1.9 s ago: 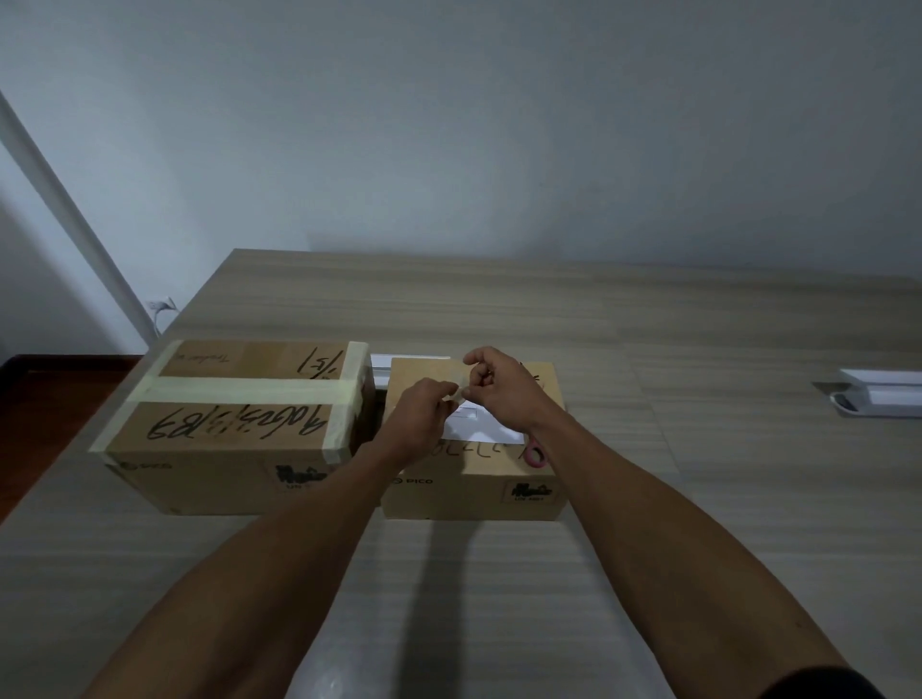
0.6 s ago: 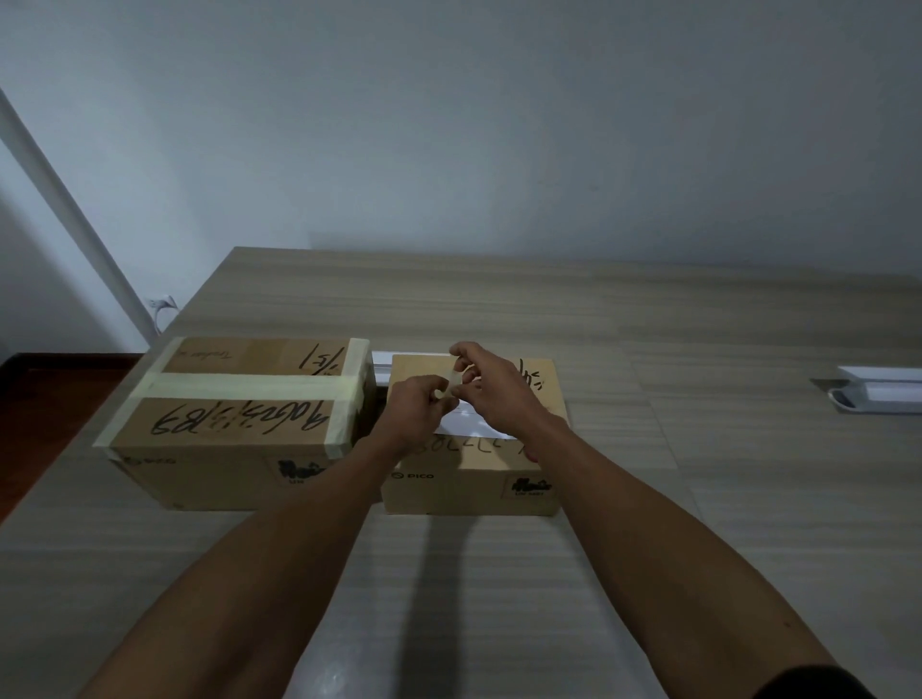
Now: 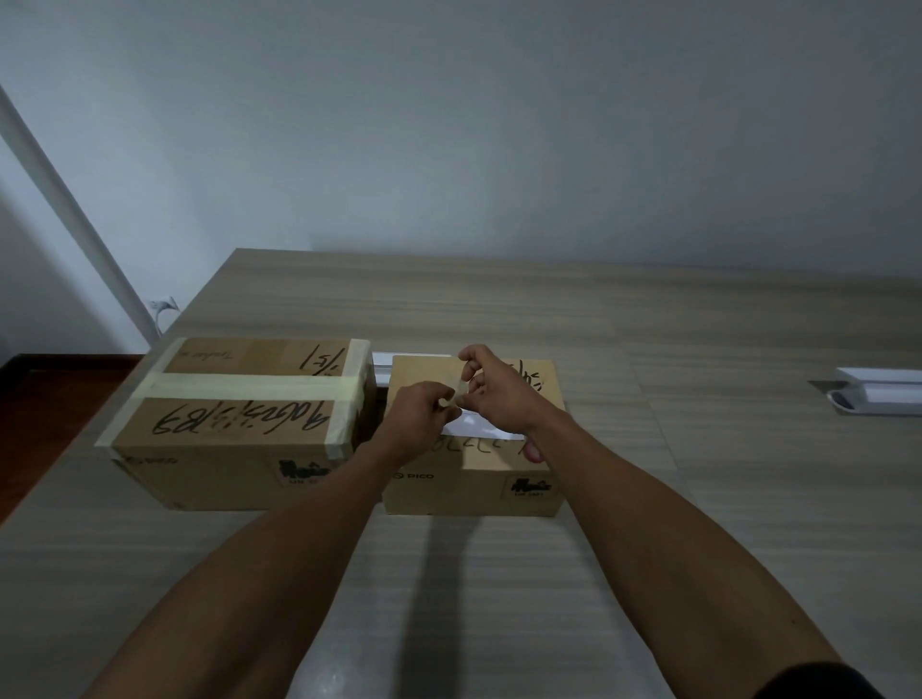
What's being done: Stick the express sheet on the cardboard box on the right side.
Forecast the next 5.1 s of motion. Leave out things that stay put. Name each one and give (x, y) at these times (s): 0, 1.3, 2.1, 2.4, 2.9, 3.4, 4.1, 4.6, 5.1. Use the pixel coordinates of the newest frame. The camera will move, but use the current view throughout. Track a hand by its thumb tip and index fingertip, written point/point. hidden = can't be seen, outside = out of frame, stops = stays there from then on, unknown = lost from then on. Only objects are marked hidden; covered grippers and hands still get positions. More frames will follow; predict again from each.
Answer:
roll of clear tape: (449, 401) (450, 400) (448, 398) (449, 396) (455, 404) (451, 398) (455, 411) (468, 412) (470, 410)
left hand: (456, 407)/(451, 394) (456, 407)/(454, 408) (455, 402)/(454, 398) (455, 398)/(456, 396) (459, 412)/(463, 408) (467, 397)/(444, 414) (469, 412)/(443, 426) (488, 393)/(480, 401) (486, 396)/(485, 365)
right hand: (460, 399)/(459, 359) (460, 398)/(459, 359) (455, 395)/(458, 357) (471, 377)/(465, 379) (483, 377)/(483, 390) (490, 383)/(501, 398) (502, 371)/(518, 382) (500, 354)/(507, 358) (491, 346)/(499, 350)

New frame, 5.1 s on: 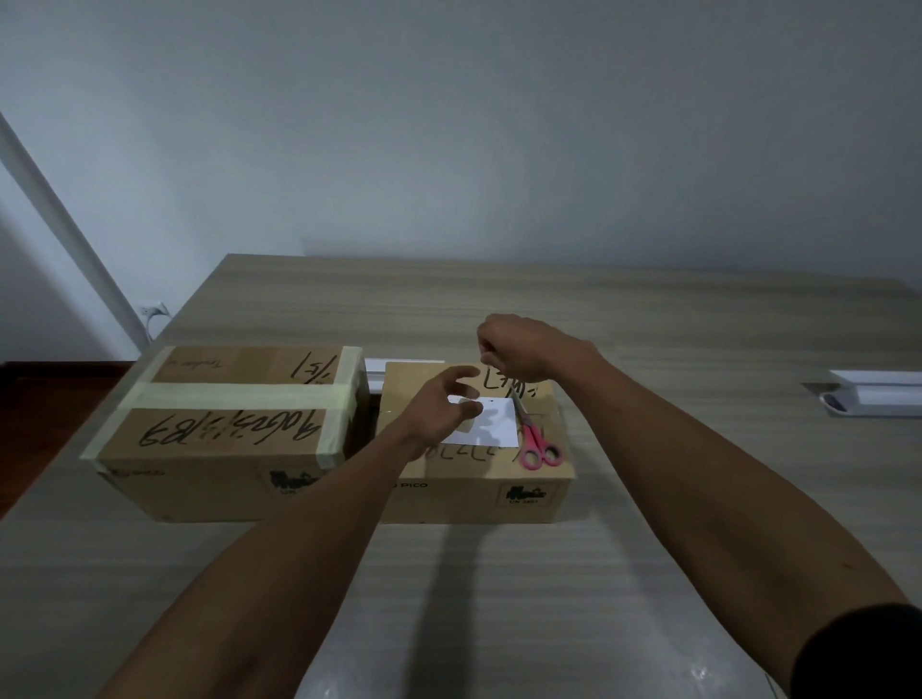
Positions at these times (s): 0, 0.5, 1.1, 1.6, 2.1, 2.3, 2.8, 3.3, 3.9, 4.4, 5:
pink-handled scissors: (532, 440) (532, 440) (532, 440) (529, 435) (524, 430) (530, 415) (515, 397) (508, 400) (536, 423) (536, 445) (536, 445)
roll of clear tape: (464, 418) (473, 422) (471, 424) (464, 421) (458, 422) (456, 421) (438, 408) (448, 415) (454, 423) (461, 429) (466, 433)
strip of clear tape: hidden hidden hidden hidden hidden hidden hidden hidden (465, 357) (487, 368) (494, 371)
left hand: (480, 403)/(479, 372) (490, 412)/(482, 369) (487, 419)/(489, 377) (469, 408)/(465, 367) (464, 409)/(459, 367) (460, 408)/(456, 367) (446, 400)/(449, 358) (457, 409)/(469, 367) (465, 415)/(468, 358) (470, 429)/(483, 371) (473, 433)/(495, 379)
right hand: (484, 353)/(492, 358) (489, 353)/(499, 356) (489, 357)/(499, 355) (545, 446)/(554, 436) (531, 457)/(542, 445) (535, 448)/(549, 434) (523, 420)/(529, 427) (529, 421)/(533, 426) (540, 446)/(558, 437) (519, 377)/(523, 378) (501, 365)/(502, 375)

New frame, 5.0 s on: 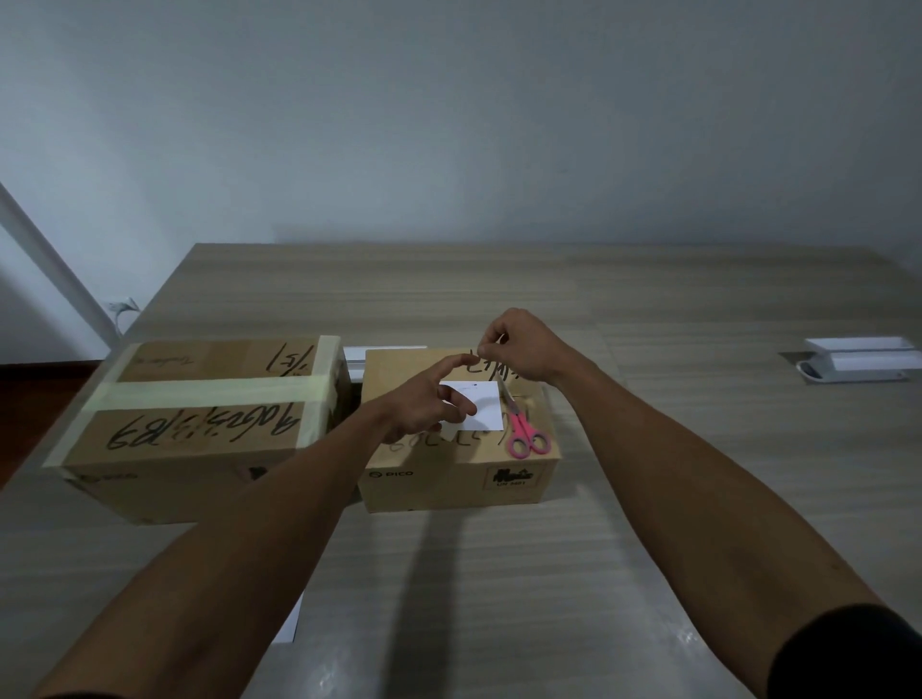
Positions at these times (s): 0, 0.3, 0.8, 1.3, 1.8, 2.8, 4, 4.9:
roll of clear tape: (449, 419) (451, 419) (451, 420) (450, 419) (420, 402) (375, 434) hidden hidden
strip of clear tape: (475, 355) (478, 356) (477, 354) (470, 351) (426, 353) (409, 398) (414, 433) (411, 429)
left hand: (456, 419)/(476, 363) (456, 420)/(478, 366) (455, 418)/(477, 365) (460, 412)/(461, 363) (418, 362)/(426, 368) (406, 401)/(389, 415) (406, 428)/(376, 418) (380, 407)/(377, 393)
right hand: (482, 348)/(483, 358) (486, 341)/(485, 358) (486, 344)/(483, 359) (481, 340)/(491, 365) (440, 346)/(439, 357) (420, 396)/(427, 406) (429, 426)/(440, 425) (447, 414)/(458, 405)

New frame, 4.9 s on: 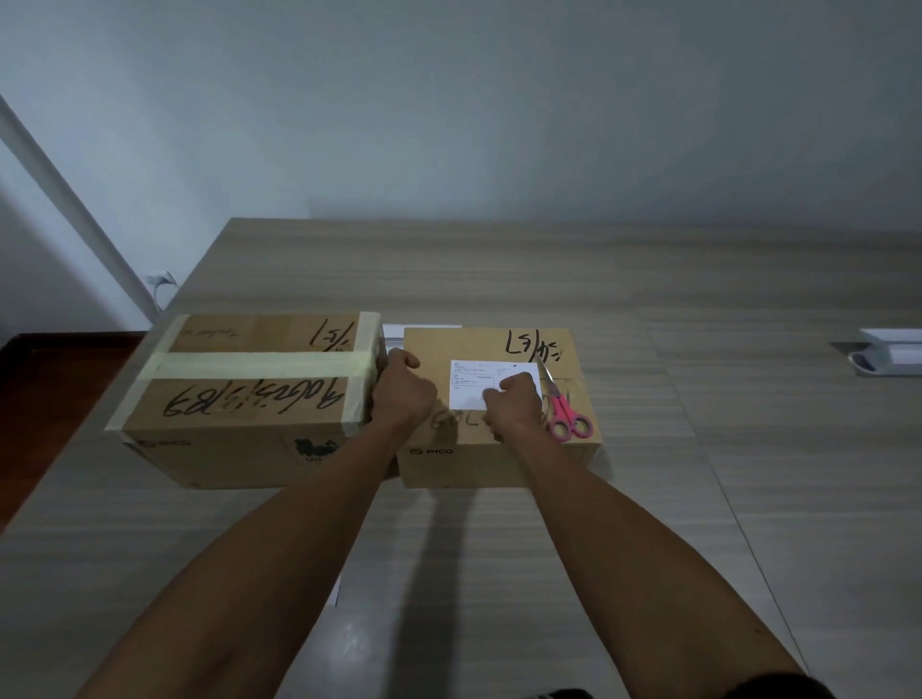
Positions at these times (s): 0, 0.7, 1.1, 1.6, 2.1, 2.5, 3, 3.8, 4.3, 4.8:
pink-handled scissors: (560, 409) (560, 409) (560, 409) (560, 409) (560, 409) (560, 409) (560, 409) (562, 403) (565, 404) (585, 364)
roll of clear tape: hidden (460, 397) (472, 406) (470, 409) (474, 405) (478, 411) (518, 395) (533, 408) (513, 401) (498, 386)
left hand: (423, 385)/(421, 371) (471, 395)/(465, 340) (468, 398)/(458, 346) (484, 409)/(467, 356) (481, 378)/(484, 391) (486, 387)/(480, 373) (532, 378)/(524, 339) (540, 401)/(534, 354) (524, 391)/(513, 343) (511, 382)/(509, 334)
right hand: (488, 394)/(499, 386) (494, 365)/(486, 357) (488, 398)/(479, 401) (474, 406)/(476, 401) (485, 357)/(486, 357) (491, 346)/(494, 344) (519, 327)/(522, 322) (562, 436)/(581, 419) (566, 421)/(582, 415) (582, 401)/(612, 396)

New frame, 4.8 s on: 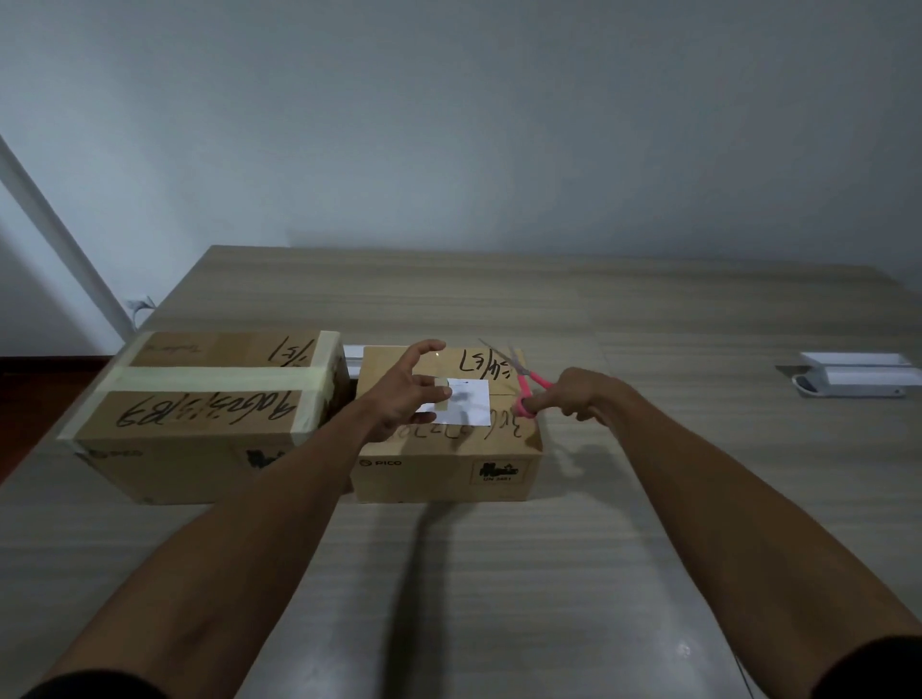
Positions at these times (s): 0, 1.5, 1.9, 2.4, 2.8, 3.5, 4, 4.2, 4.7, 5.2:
pink-handled scissors: (523, 378) (521, 389) (525, 413) (510, 426) stops
roll of clear tape: (438, 396) (455, 408) (455, 402) (450, 408) (455, 411) (448, 400) (455, 389) (452, 390) (451, 377) (459, 381)
strip of clear tape: hidden hidden (463, 350) (456, 356) (471, 352) (478, 346) (477, 344) (478, 349) stops
left hand: (450, 393)/(449, 348) (473, 396)/(475, 355) (467, 382)/(463, 347) (464, 391)/(458, 352) (470, 393)/(471, 357) (460, 381)/(438, 345) (475, 347)/(472, 356) (472, 355)/(467, 362) (460, 338)/(466, 353) (476, 356)/(476, 356)
right hand: (516, 411)/(549, 408) (537, 408)/(543, 414) (525, 437)/(542, 429) (515, 400)/(522, 407) (482, 353)/(473, 339) (487, 345)/(486, 353) (485, 344)/(485, 348) (488, 346)/(489, 351) stops

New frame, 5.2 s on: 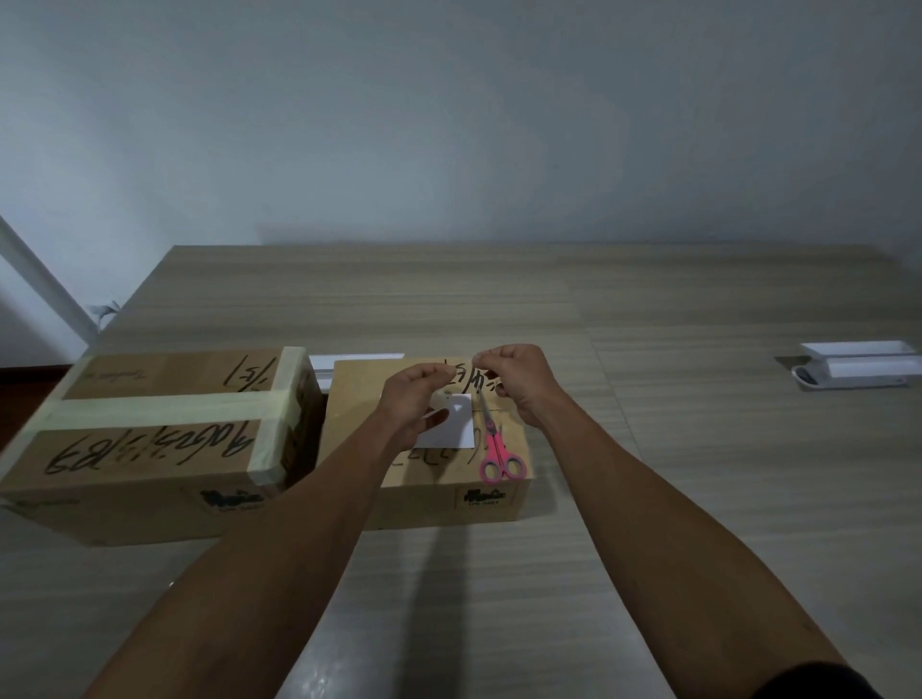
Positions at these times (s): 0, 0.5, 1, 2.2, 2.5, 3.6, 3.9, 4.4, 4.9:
roll of clear tape: (436, 404) hidden hidden hidden hidden (433, 388) (432, 402) (429, 425) (436, 424)
strip of clear tape: (464, 366) (460, 376) (463, 390) (464, 395) (465, 395) hidden hidden hidden hidden
left hand: (454, 375)/(454, 375) (450, 377)/(446, 380) (456, 388)/(445, 393) (452, 390)/(429, 383) (442, 389)/(423, 379) (445, 391)/(427, 354) (449, 410)/(428, 366) (435, 400)/(420, 387) (446, 408)/(442, 399)
right hand: (474, 362)/(476, 368) (467, 376)/(479, 388) (476, 382)/(483, 390) (476, 394)/(491, 381) (476, 390)/(496, 377) (450, 376)/(446, 381) (440, 389)/(437, 393) (439, 367)/(442, 368) (433, 365)/(439, 363)

